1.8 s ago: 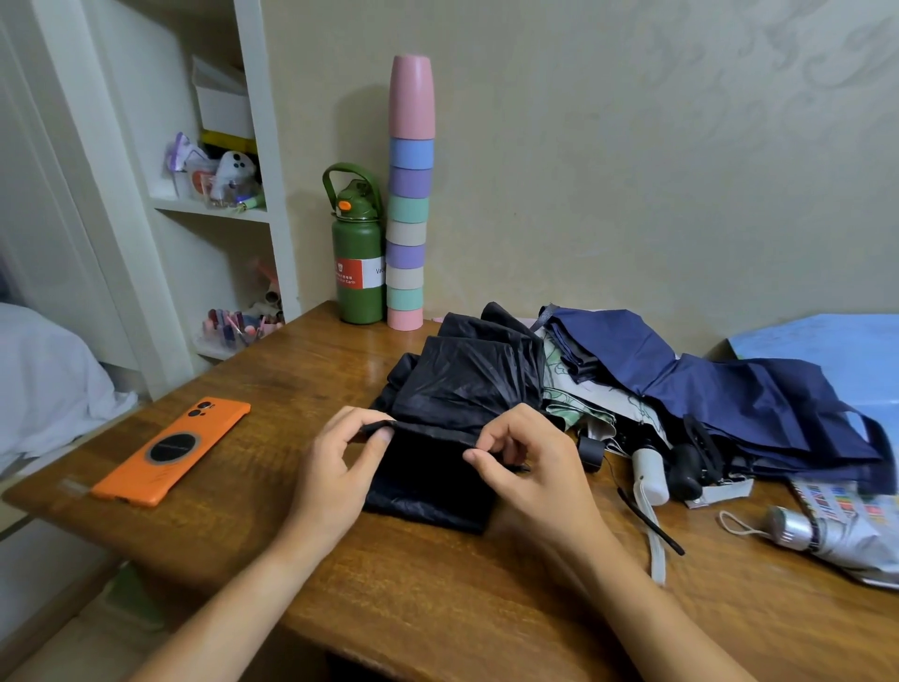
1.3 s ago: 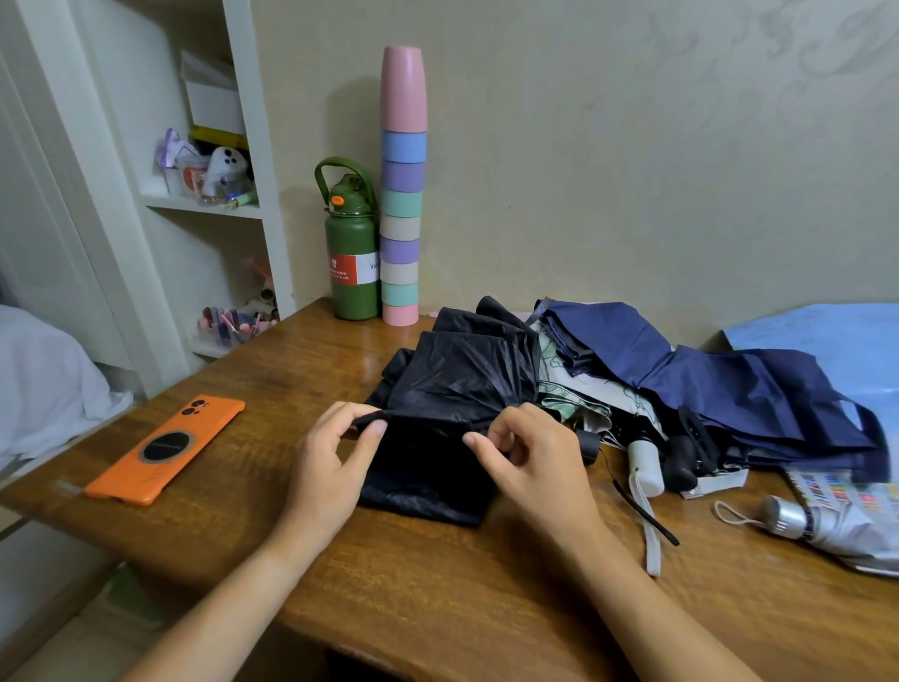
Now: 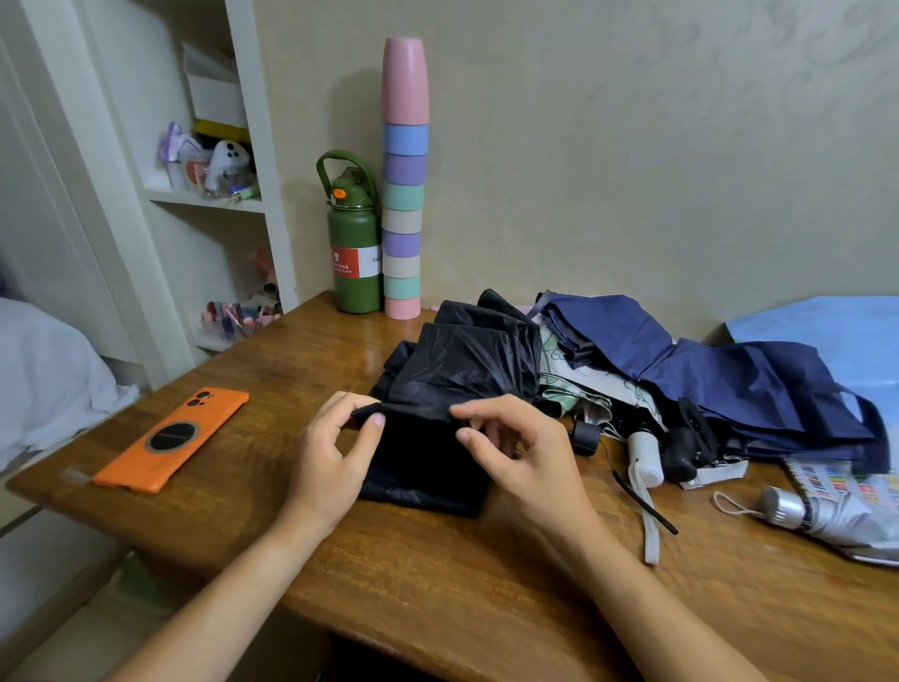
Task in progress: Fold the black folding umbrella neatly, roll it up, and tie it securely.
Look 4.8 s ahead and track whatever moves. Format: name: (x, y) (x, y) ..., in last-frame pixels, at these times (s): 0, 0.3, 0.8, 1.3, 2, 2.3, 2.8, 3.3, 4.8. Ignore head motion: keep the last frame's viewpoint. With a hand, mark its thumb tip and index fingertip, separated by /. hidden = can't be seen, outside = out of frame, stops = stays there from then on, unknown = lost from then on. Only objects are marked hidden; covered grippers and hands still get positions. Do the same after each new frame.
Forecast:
left hand: (378, 414)/(386, 413) (375, 412)/(381, 412) (336, 395)/(397, 434) (426, 451)/(432, 408) (427, 453)/(434, 412) (422, 451)/(430, 410) (437, 459)/(429, 417) (374, 387)/(392, 407) (389, 385)/(377, 417)
right hand: (465, 432)/(458, 411) (467, 427)/(465, 406) (447, 510)/(450, 497) (466, 463)/(467, 419) (462, 499)/(463, 477) (448, 501)/(458, 497) (489, 423)/(518, 360) (449, 489)/(469, 467) (440, 514)/(425, 480)

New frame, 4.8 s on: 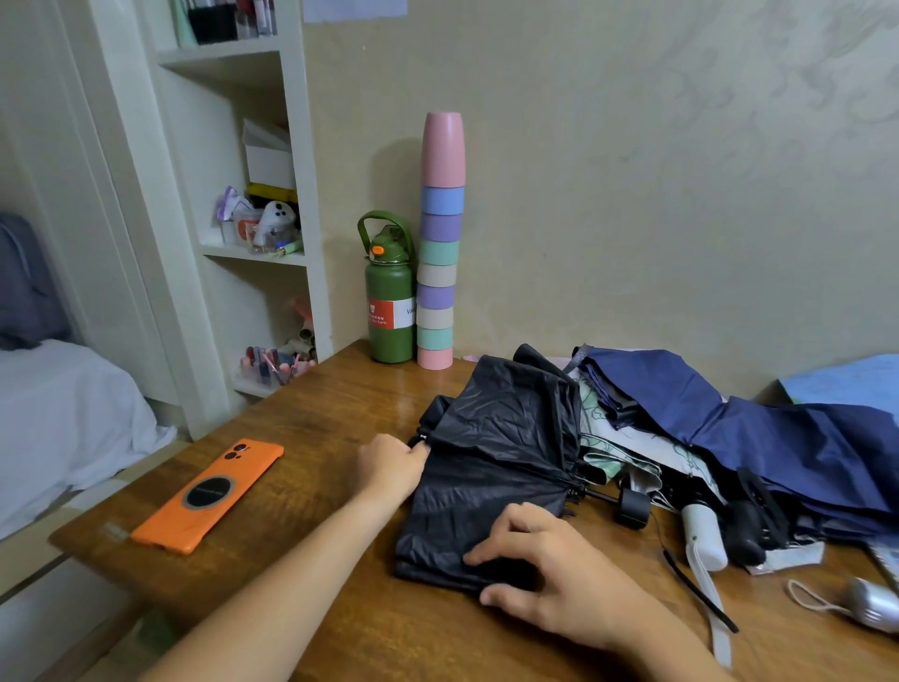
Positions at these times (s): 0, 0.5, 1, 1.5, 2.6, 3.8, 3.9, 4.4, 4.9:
left hand: (422, 441)/(410, 476) (423, 443)/(417, 471) (495, 498)/(493, 485) (497, 552)/(504, 485) (500, 551)/(504, 486) (444, 454)/(434, 448) (443, 449)/(436, 450) (434, 445)/(407, 434) (483, 544)/(505, 497)
right hand: (479, 594)/(462, 552) (479, 595)/(466, 588) (479, 586)/(464, 584) (502, 544)/(511, 516) (553, 453)/(555, 439) (504, 554)/(507, 531) (506, 572)/(499, 563) (507, 580)/(495, 577) (507, 594)/(505, 589)

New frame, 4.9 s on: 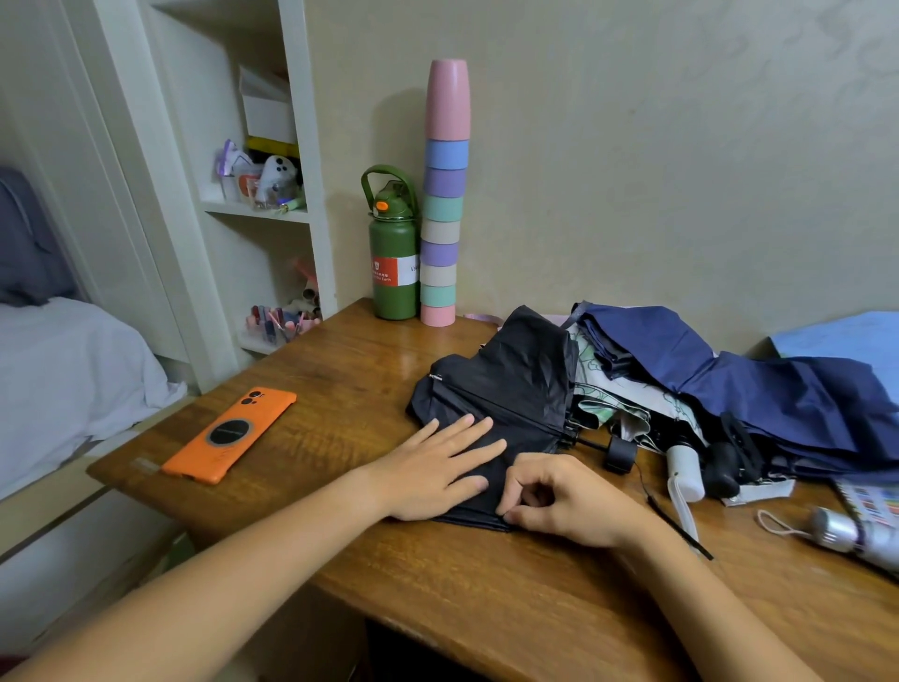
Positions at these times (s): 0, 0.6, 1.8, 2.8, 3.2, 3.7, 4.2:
left hand: (483, 478)/(504, 439) (492, 503)/(501, 439) (453, 383)/(491, 425) (484, 479)/(496, 436) (490, 486)/(483, 443) (443, 377)/(460, 396) (455, 395)/(453, 386)
right hand: (504, 517)/(503, 513) (489, 490)/(510, 451) (510, 429)/(562, 363) (507, 449)/(508, 414) (510, 481)/(516, 476) (502, 502)/(504, 501) (498, 508)/(498, 505)

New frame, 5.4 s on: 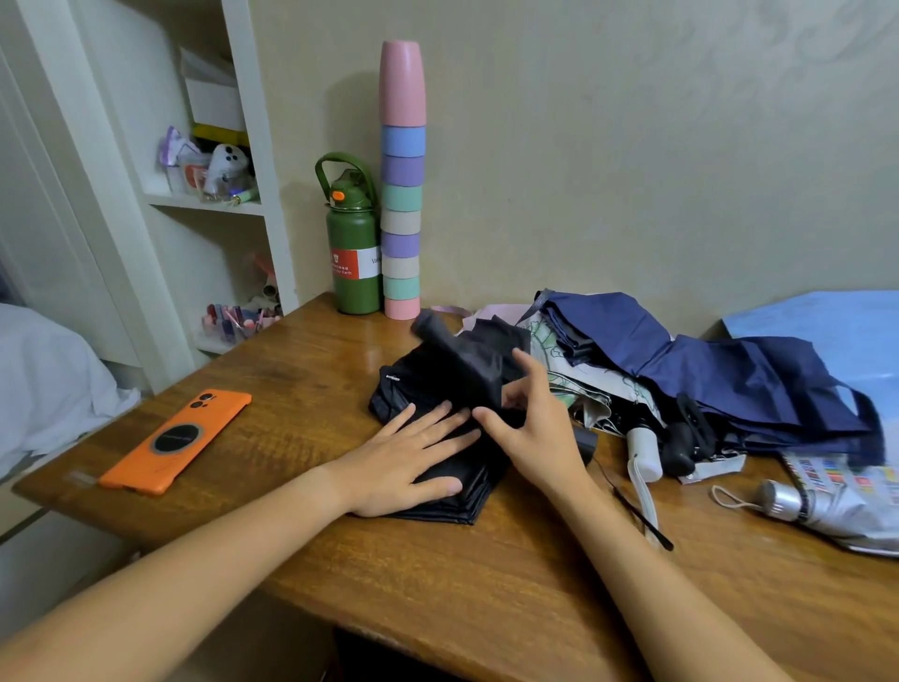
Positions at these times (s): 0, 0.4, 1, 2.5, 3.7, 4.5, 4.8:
left hand: (459, 480)/(478, 426) (396, 386)/(429, 400) (382, 419)/(412, 416) (403, 389)/(395, 378) (473, 475)/(488, 419) (478, 480)/(483, 419) (475, 480)/(491, 422)
right hand: (478, 411)/(510, 352) (466, 441)/(480, 425) (457, 460)/(468, 442) (465, 479)/(467, 476) (465, 456)/(471, 471) (453, 422)/(476, 379) (432, 436)/(445, 403)

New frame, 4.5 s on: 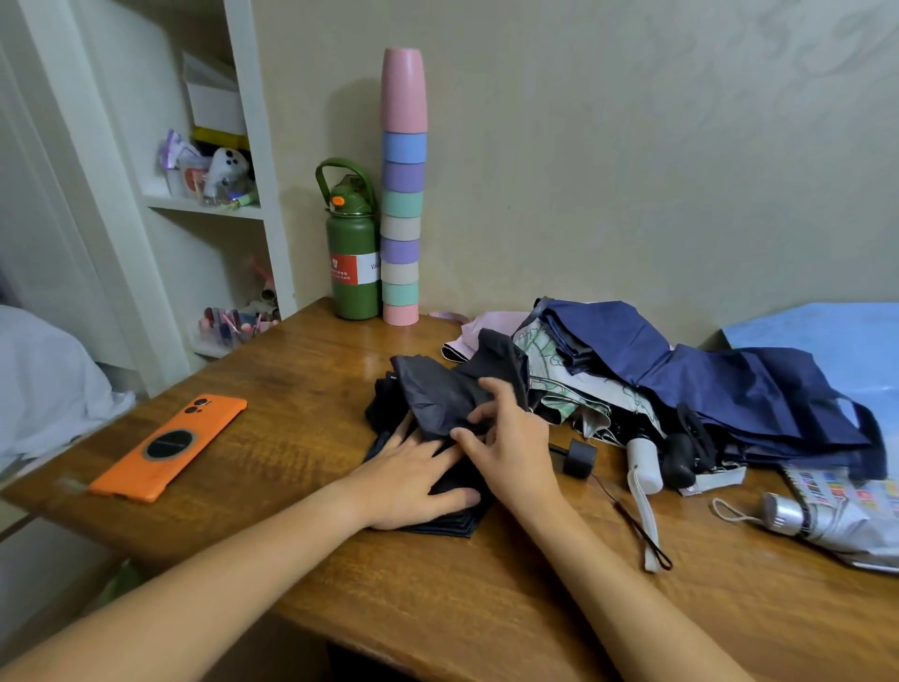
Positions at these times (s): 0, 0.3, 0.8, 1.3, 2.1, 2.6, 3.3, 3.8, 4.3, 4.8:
left hand: (476, 490)/(481, 428) (472, 490)/(489, 431) (447, 440)/(447, 438) (426, 391)/(427, 397) (414, 409)/(418, 406) (414, 397)/(412, 409) (461, 449)/(478, 405) (475, 475)/(477, 410) stops
right hand: (451, 430)/(475, 387) (430, 444)/(443, 411) (507, 411)/(494, 408) (454, 440)/(469, 393) (462, 447)/(463, 443) (443, 495)/(449, 491) (442, 508)/(452, 510) (492, 416)/(488, 402) (495, 385)/(501, 391) (462, 414)/(465, 391)

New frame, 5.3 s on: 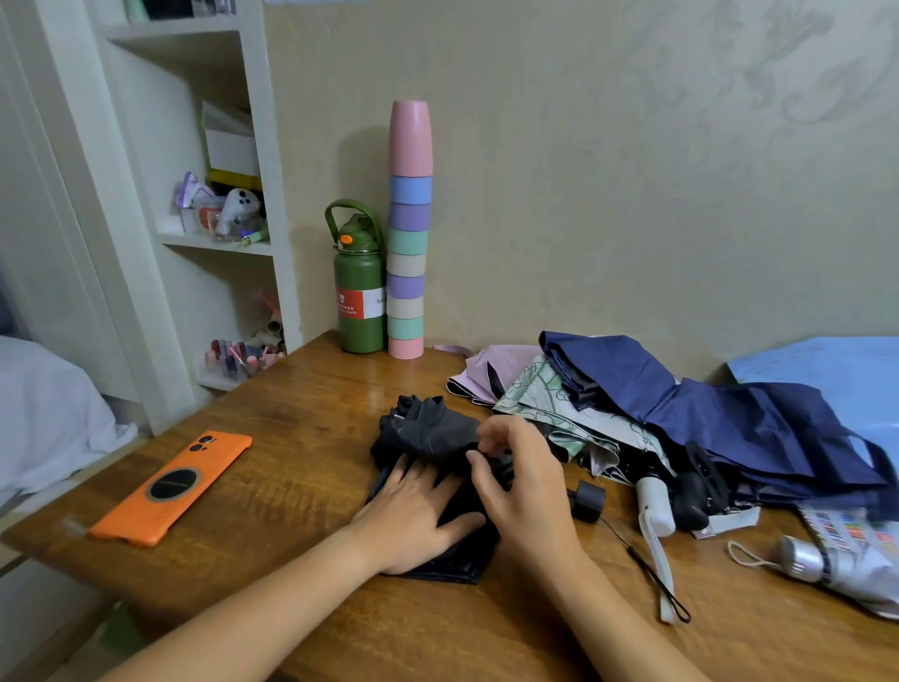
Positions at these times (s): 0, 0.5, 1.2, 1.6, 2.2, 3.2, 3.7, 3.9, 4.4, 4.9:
black folding umbrella: (442, 478) (441, 480) (438, 485) (436, 488) (434, 490) (435, 492) (431, 493) (430, 495) (437, 493) (440, 496)
left hand: (479, 512)/(476, 455) (482, 518)/(474, 464) (399, 439)/(412, 453) (406, 434)/(404, 434) (405, 442)/(403, 449) (421, 486)/(417, 490) (364, 521)/(401, 541) (328, 534)/(362, 586) (423, 468)/(442, 443) (431, 468)/(439, 429)
right hand: (474, 455)/(480, 438) (469, 468)/(460, 413) (472, 479)/(463, 458) (451, 514)/(436, 503) (460, 537)/(446, 535) (442, 569)/(421, 537) (440, 568)/(422, 541) (442, 568)/(421, 539) (443, 572)/(419, 543) (444, 544)/(426, 527)

